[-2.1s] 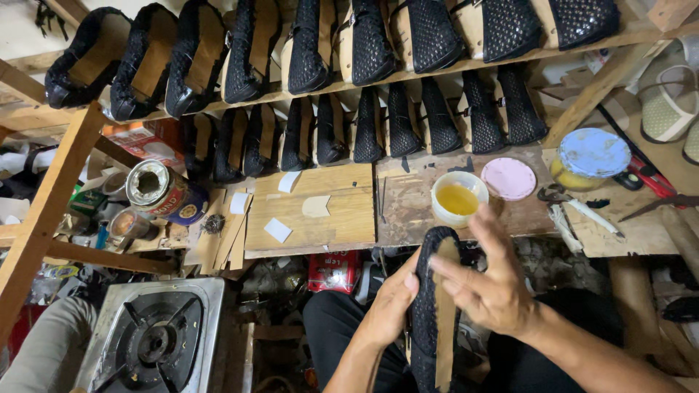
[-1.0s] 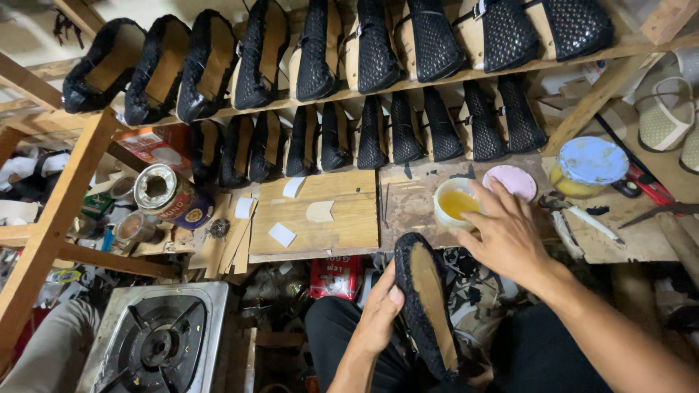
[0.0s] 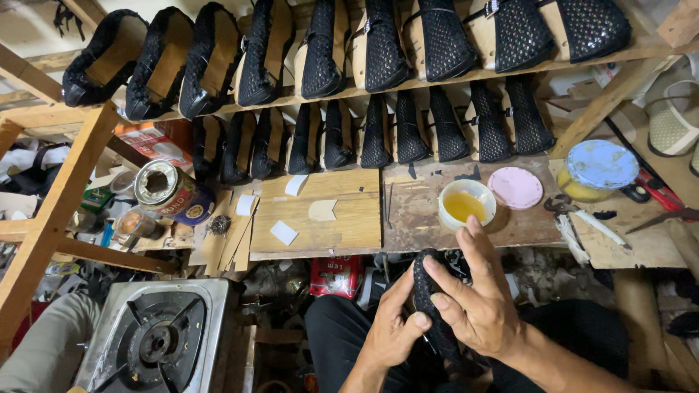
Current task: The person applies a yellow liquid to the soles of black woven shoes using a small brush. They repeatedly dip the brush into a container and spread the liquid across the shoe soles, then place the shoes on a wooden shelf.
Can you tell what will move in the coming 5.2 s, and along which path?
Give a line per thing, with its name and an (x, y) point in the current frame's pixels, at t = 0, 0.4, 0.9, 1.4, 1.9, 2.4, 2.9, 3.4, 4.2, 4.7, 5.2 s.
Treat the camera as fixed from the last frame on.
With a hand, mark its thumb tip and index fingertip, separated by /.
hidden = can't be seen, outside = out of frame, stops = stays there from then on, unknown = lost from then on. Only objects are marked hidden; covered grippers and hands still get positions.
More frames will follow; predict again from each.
black woven shoe on a wooden last: (433, 305) (430, 307) (410, 298) (408, 311) (394, 287) (409, 265) (422, 265) (422, 265) (401, 278) (404, 284) (422, 287)
left hand: (429, 318)/(420, 259) (423, 319)/(416, 261) (369, 296)/(376, 252) (341, 284)/(402, 265) (362, 282)/(379, 250) (381, 258)/(392, 232) (398, 252)/(403, 226) (401, 266)/(398, 227) (380, 279)/(378, 243) (377, 281)/(379, 243) (401, 280)/(399, 244)
right hand: (438, 298)/(427, 263) (443, 290)/(429, 265) (456, 288)/(439, 265) (477, 247)/(461, 221) (442, 229)/(460, 211) (467, 228)/(460, 232) (429, 330)/(412, 292) (438, 330)/(420, 311) (447, 236)/(457, 210) (463, 233)/(461, 243) (436, 302)/(422, 266)

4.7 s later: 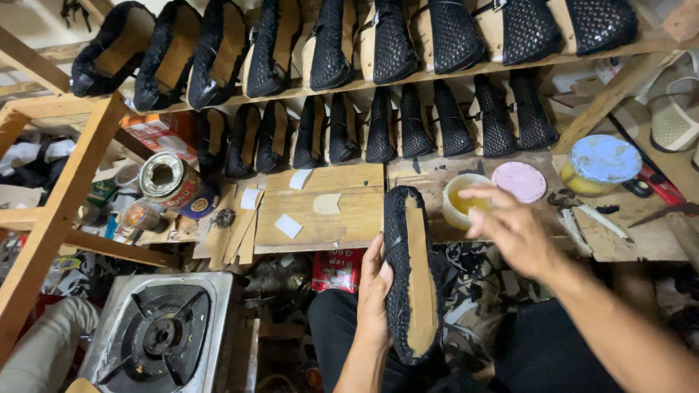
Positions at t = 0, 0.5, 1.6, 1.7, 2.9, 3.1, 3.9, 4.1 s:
black woven shoe on a wooden last: (411, 274) (428, 277) (433, 284) (433, 283) (405, 299) (420, 301) (426, 305) (425, 305)
left hand: (384, 271)/(385, 235) (408, 270)/(405, 235) (415, 281)/(415, 243) (413, 277)/(413, 241) (383, 287)/(392, 253) (399, 287)/(409, 253) (408, 292)/(415, 257) (406, 294)/(412, 258)
right hand: (469, 224)/(466, 235) (443, 291)/(429, 256) (454, 283)/(443, 265) (449, 294)/(438, 275) (481, 219)/(465, 215) (453, 285)/(439, 247) (452, 273)/(440, 255) (456, 259)/(447, 240)

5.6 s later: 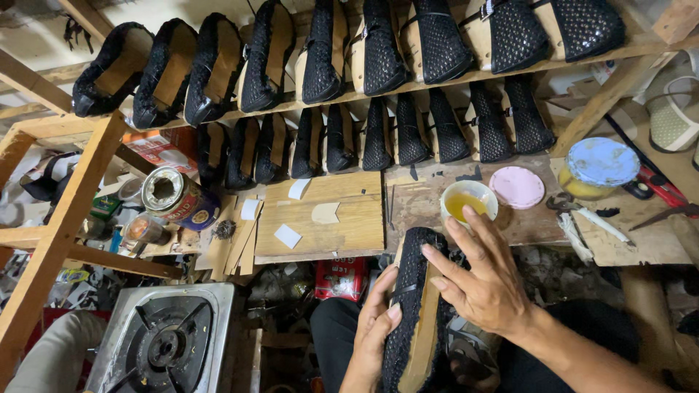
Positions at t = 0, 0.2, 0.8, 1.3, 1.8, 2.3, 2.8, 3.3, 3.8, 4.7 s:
black woven shoe on a wooden last: (414, 311) (414, 312) (415, 311) (415, 312) (412, 310) (410, 309) (409, 298) (398, 292) (404, 298) (413, 280)
left hand: (397, 309)/(398, 270) (397, 311)/(398, 270) (396, 311)/(398, 271) (388, 306)/(401, 269) (391, 304)/(402, 269) (380, 300)/(396, 265) (391, 283)/(391, 255) (372, 283)/(366, 252) (324, 294)/(400, 293) (389, 288)/(399, 257)
right hand: (436, 276)/(428, 248) (434, 280)/(424, 256) (449, 265)/(443, 239) (439, 281)/(425, 260) (435, 292)/(422, 271) (427, 313)/(414, 280) (422, 331)/(408, 308) (436, 329)/(422, 300) (475, 292)/(455, 234) (447, 317)/(432, 291)

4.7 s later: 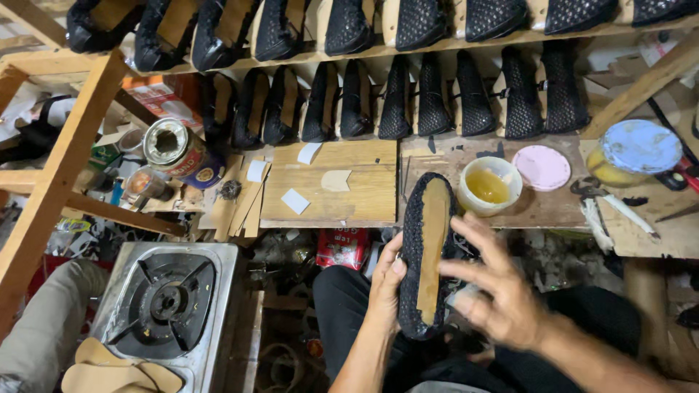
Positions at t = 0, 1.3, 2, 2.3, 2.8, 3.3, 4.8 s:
black woven shoe on a wooden last: (426, 257) (427, 260) (433, 249) (438, 256) (438, 259) (441, 259) (407, 302)
left hand: (402, 262)/(412, 232) (401, 261)/(414, 231) (409, 249)/(419, 225) (417, 249)/(431, 228) (409, 248)/(436, 231) (418, 269)/(422, 231) (364, 315)/(402, 270)
right hand: (462, 297)/(447, 269) (487, 211)/(498, 199) (439, 338)/(421, 305) (446, 340)/(426, 318) (446, 350)/(428, 329) (451, 350)/(434, 327) (472, 197)/(487, 189)

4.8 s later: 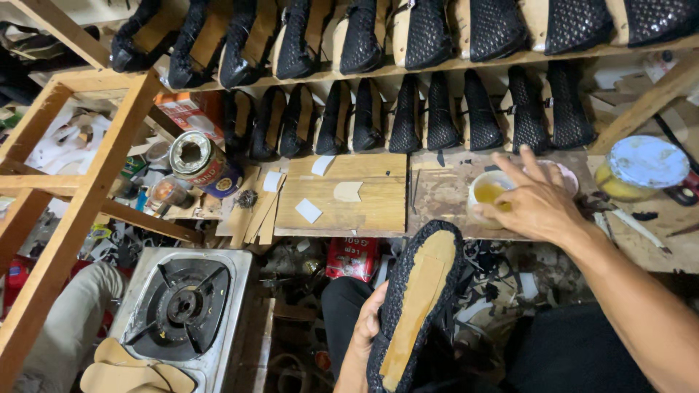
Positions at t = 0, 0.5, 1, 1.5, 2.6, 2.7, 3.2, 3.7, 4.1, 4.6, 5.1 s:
black woven shoe on a wooden last: (415, 308) (430, 301) (435, 305) (429, 300) (430, 299) (427, 299) (403, 285) (415, 292) (427, 280) (438, 276) (433, 258)
left hand: (373, 317)/(411, 277) (398, 313)/(419, 268) (411, 318)/(427, 272) (401, 312)/(421, 269) (396, 312)/(423, 272) (395, 307)/(419, 269) (372, 292)/(400, 259) (378, 298)/(414, 260) (393, 285)/(425, 252) (406, 279)/(432, 248) (408, 255)/(424, 228)
right hand: (479, 208)/(494, 201) (478, 256)/(470, 239) (453, 291)/(442, 269) (453, 287)/(447, 270) (479, 266)/(446, 250) (454, 288)/(432, 273) (462, 232)/(467, 207) (502, 216)/(493, 229) (441, 329)/(426, 303) (453, 323)/(434, 293) (456, 344)/(438, 311)

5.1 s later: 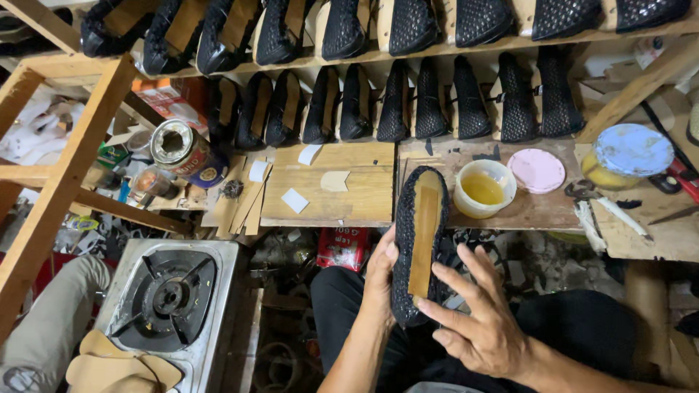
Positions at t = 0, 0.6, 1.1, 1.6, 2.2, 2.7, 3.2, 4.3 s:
black woven shoe on a wooden last: (418, 248) (428, 252) (412, 229) (530, 191) outside outside outside hidden
left hand: (392, 246)/(409, 218) (411, 254)/(414, 225) (414, 250)/(382, 212) (425, 211)/(413, 172) (387, 181)/(380, 170) (395, 180)/(387, 166) (391, 185)/(385, 170) (390, 189)/(385, 173)
right hand: (437, 333)/(420, 301) (439, 328)/(423, 304) (446, 314)/(475, 245) (594, 266)/(618, 215) outside outside outside (565, 154)/(562, 140)

